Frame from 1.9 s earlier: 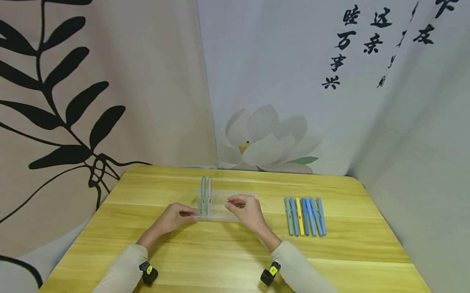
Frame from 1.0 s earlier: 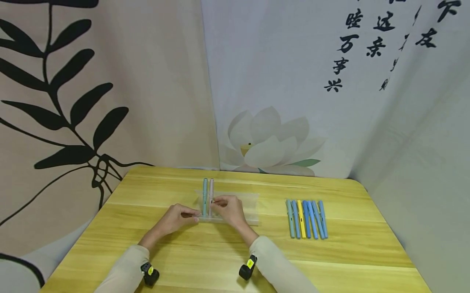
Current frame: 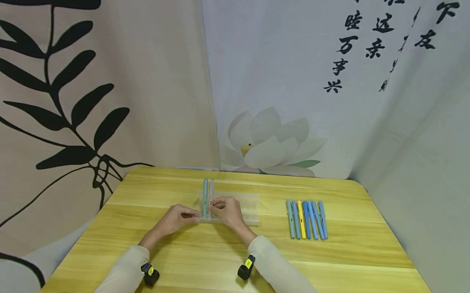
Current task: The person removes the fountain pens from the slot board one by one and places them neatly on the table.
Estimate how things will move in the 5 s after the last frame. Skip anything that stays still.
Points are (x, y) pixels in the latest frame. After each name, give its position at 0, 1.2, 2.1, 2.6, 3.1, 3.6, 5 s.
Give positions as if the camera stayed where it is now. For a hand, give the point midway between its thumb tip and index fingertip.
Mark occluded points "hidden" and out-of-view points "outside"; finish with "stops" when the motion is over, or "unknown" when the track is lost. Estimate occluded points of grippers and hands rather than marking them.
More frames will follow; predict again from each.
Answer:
pink fountain pen: (211, 198) (229, 192) (260, 195) (287, 196) (307, 200) (327, 205) (330, 220)
right hand: (205, 206) (222, 197) (254, 200) (281, 202) (302, 206) (322, 210) (329, 224)

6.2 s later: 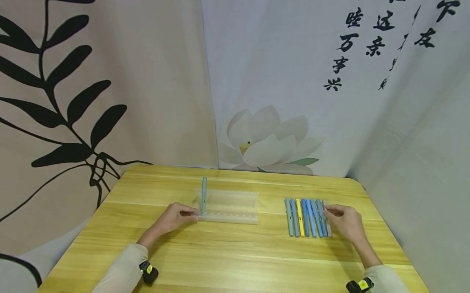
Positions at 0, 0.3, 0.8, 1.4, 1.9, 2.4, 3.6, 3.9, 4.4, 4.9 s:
right hand: (319, 209) (305, 202) (282, 198) (257, 196) (231, 198) (212, 202) (200, 201) (199, 201) (200, 196) (206, 194)

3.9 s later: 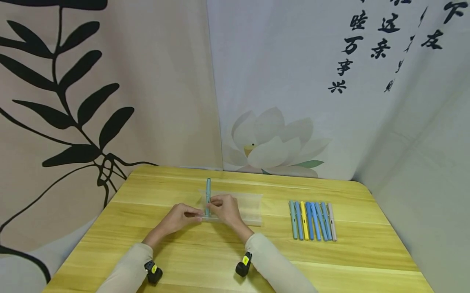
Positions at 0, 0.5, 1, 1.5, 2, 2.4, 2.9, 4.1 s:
teal fountain pen: (208, 198) (209, 195) (215, 192) (226, 192) (242, 193) (258, 193) (285, 195) (337, 212)
right hand: (203, 202) (204, 197) (210, 195) (221, 195) (236, 197) (252, 197) (280, 199) (332, 212)

